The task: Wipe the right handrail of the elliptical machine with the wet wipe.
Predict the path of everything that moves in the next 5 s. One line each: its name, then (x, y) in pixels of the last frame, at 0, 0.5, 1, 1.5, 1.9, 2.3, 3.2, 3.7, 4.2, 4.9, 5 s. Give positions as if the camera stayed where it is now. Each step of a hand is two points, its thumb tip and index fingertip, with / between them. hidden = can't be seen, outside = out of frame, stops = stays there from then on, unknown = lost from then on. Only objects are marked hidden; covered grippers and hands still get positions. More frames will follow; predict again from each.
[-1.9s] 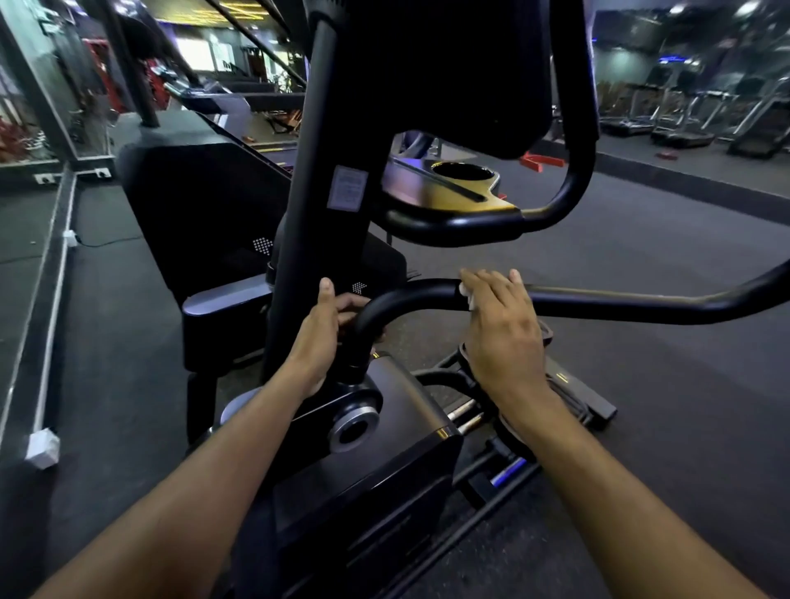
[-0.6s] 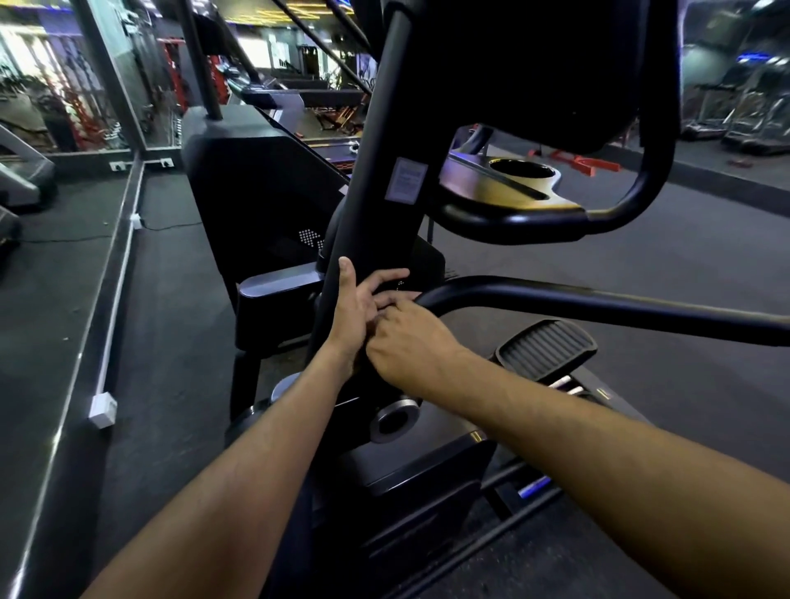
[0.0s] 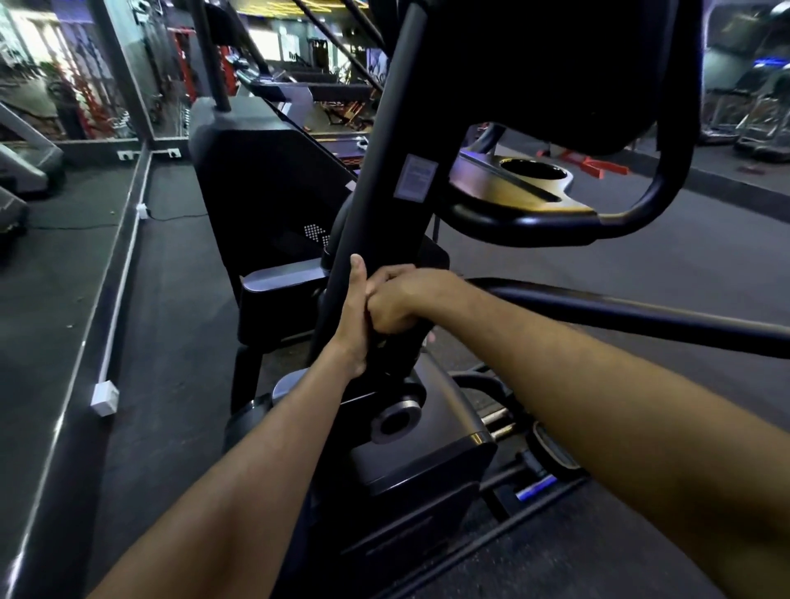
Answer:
white wet wipe: hidden (415, 297) (435, 282) (483, 282) (522, 282) (560, 282) hidden hidden hidden outside outside

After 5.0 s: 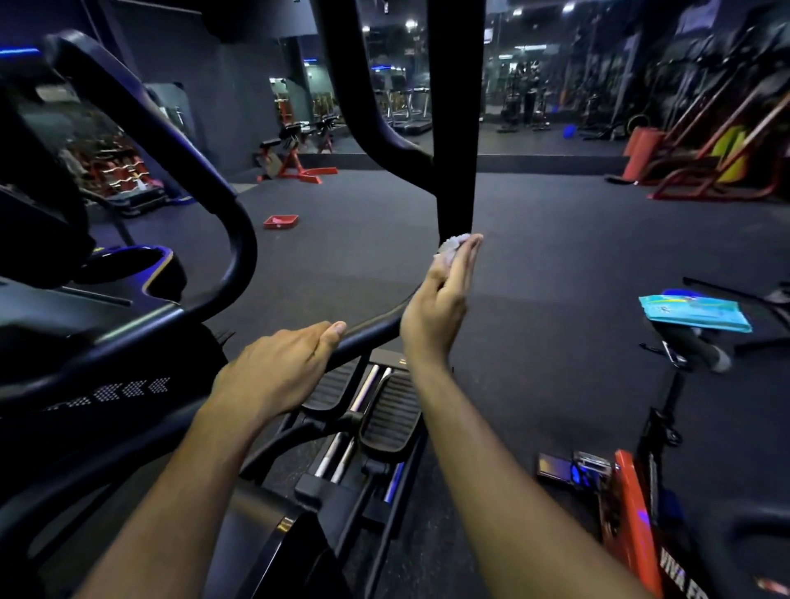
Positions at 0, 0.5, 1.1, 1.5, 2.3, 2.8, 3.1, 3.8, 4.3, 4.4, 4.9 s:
white wet wipe: (453, 247) (474, 236) (472, 235) (431, 277) (427, 263) (408, 301) (397, 323) (333, 349) (352, 338) (328, 349) (401, 326)
left hand: (342, 326)/(337, 333) (342, 328)/(330, 347) (341, 328)/(334, 345) (340, 328)/(333, 349) (339, 318)/(335, 341) (334, 312)/(338, 336) (319, 319)/(330, 330) (284, 309)/(322, 294) (273, 299)/(314, 282) stops
right hand: (443, 260)/(466, 241) (474, 242)/(482, 223) (463, 251)/(485, 226) (397, 276)/(456, 276) (488, 230)/(429, 259) (405, 291)/(407, 305) (373, 310)/(417, 324) (278, 376)/(340, 334) (300, 349)/(359, 319) (263, 383)/(313, 335) (374, 327)/(419, 320)

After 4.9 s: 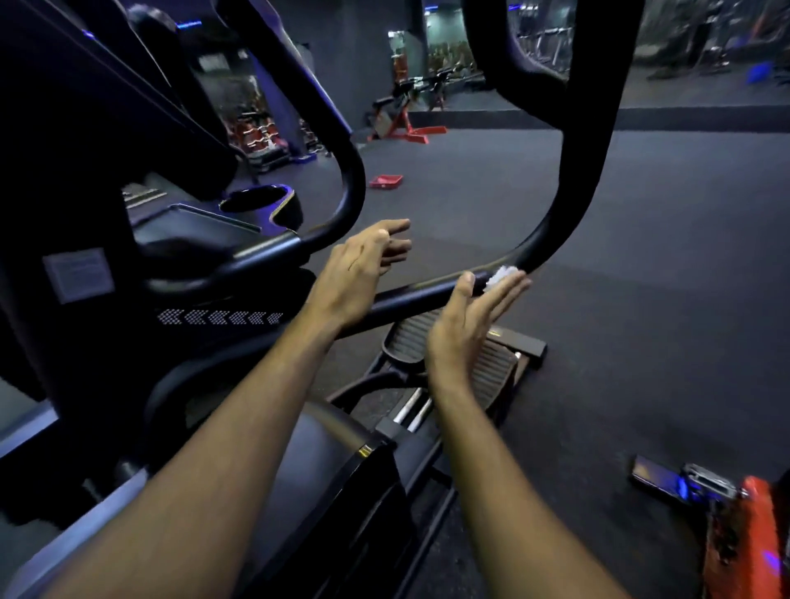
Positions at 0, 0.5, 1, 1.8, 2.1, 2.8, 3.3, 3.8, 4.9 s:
white wet wipe: (500, 278) (426, 314) (407, 321) (433, 304) (311, 321) (266, 336) (169, 442) (248, 368) (605, 278)
left hand: (382, 232)/(411, 225) (370, 231)/(398, 234) (240, 318)/(259, 315) (208, 310)/(244, 306) (176, 306)/(235, 300) (78, 324)/(129, 296) (96, 377)/(167, 349) (132, 393)/(154, 343) (613, 287)/(592, 267)
right hand: (471, 275)/(521, 275) (469, 269)/(445, 270) (451, 279)/(423, 283) (411, 278)/(415, 284) (265, 326)/(338, 310) (230, 380)/(262, 329) (126, 468)/(186, 404) (294, 342)/(266, 319) (612, 285)/(601, 278)

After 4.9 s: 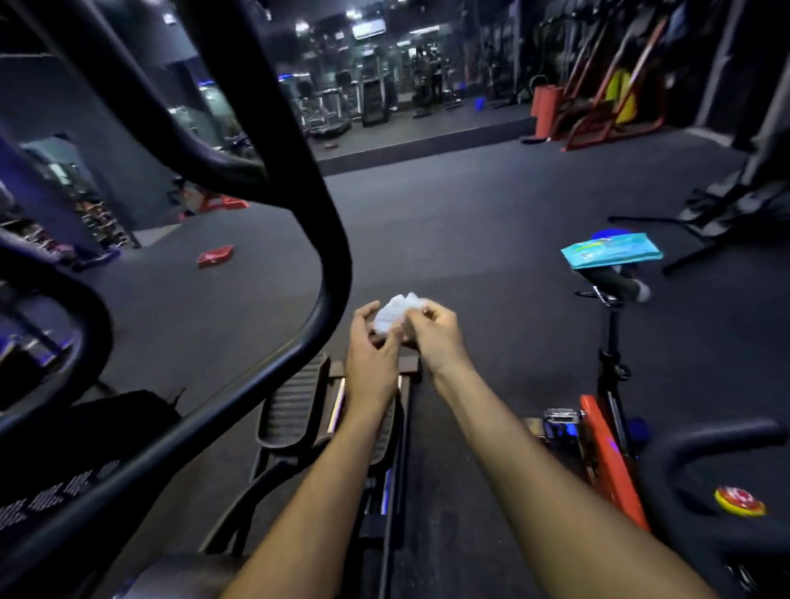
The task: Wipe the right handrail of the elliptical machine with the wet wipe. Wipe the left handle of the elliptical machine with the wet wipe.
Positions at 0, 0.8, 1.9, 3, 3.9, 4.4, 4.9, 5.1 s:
white wet wipe: (397, 314) (408, 306) (258, 325) (199, 289) outside outside outside outside
left hand: (404, 321)/(385, 308) (399, 310)/(405, 305) (260, 332)/(253, 323) (214, 296)/(191, 292) outside outside outside outside
right hand: (405, 318)/(395, 315) (416, 304)/(411, 299) (261, 328)/(259, 324) (194, 284)/(193, 286) outside outside outside outside

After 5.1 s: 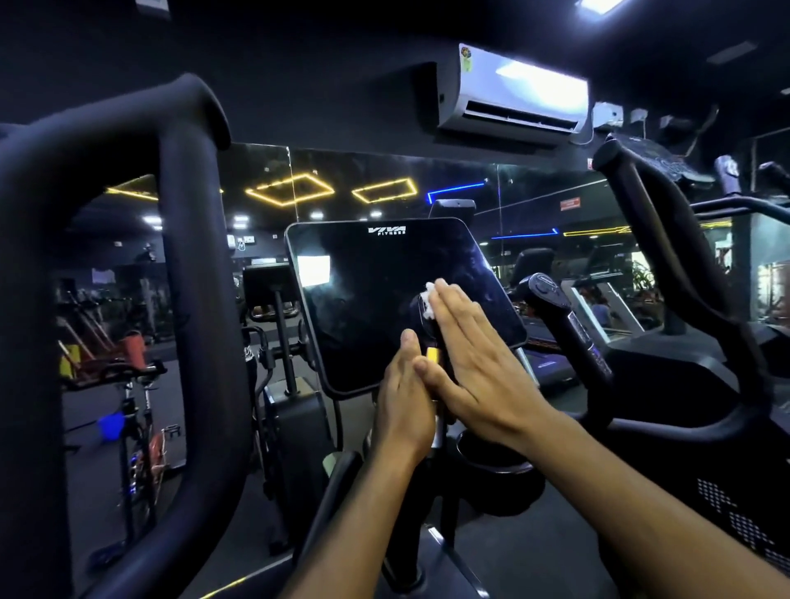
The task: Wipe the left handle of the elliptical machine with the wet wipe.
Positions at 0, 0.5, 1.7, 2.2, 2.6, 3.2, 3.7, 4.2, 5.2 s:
white wet wipe: (430, 301) (409, 304) (416, 304) (465, 332) (449, 376) (413, 346) (410, 356) (410, 382) (408, 365)
left hand: (407, 331)/(419, 326) (402, 331)/(448, 372) (404, 336)/(446, 374) (391, 336)/(418, 341) (390, 342)/(403, 323) (380, 363)/(420, 350) (359, 366)/(411, 348) (343, 365)/(391, 346) (358, 365)/(391, 340)
right hand: (418, 358)/(433, 292) (396, 270)/(403, 320) (412, 264)/(403, 322) (470, 307)/(426, 305) (449, 402)/(452, 366) (389, 408)/(408, 343) (402, 417)/(402, 355) (400, 447)/(404, 378) (473, 319)/(399, 364)

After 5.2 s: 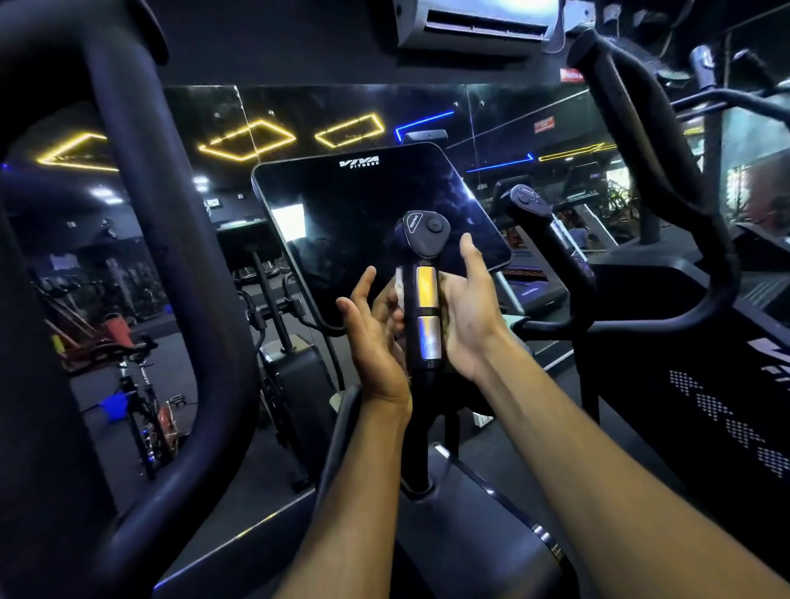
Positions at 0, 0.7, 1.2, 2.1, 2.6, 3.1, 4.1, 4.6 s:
white wet wipe: (400, 287) (397, 224) (410, 213) (406, 337) (400, 341) (495, 336) (421, 199) (441, 315)
left hand: (351, 289)/(380, 268) (411, 277)/(422, 275) (432, 293)/(444, 288) (347, 305)/(361, 275) (361, 307)/(367, 289) (406, 267)/(426, 282) (394, 219)/(404, 224) (376, 261)/(395, 264)
right hand: (459, 232)/(391, 287) (374, 176)/(390, 241) (413, 175)/(394, 222) (460, 279)/(398, 322) (445, 302)/(390, 329) (492, 344)/(492, 332) (438, 215)/(414, 210) (442, 337)/(413, 335)

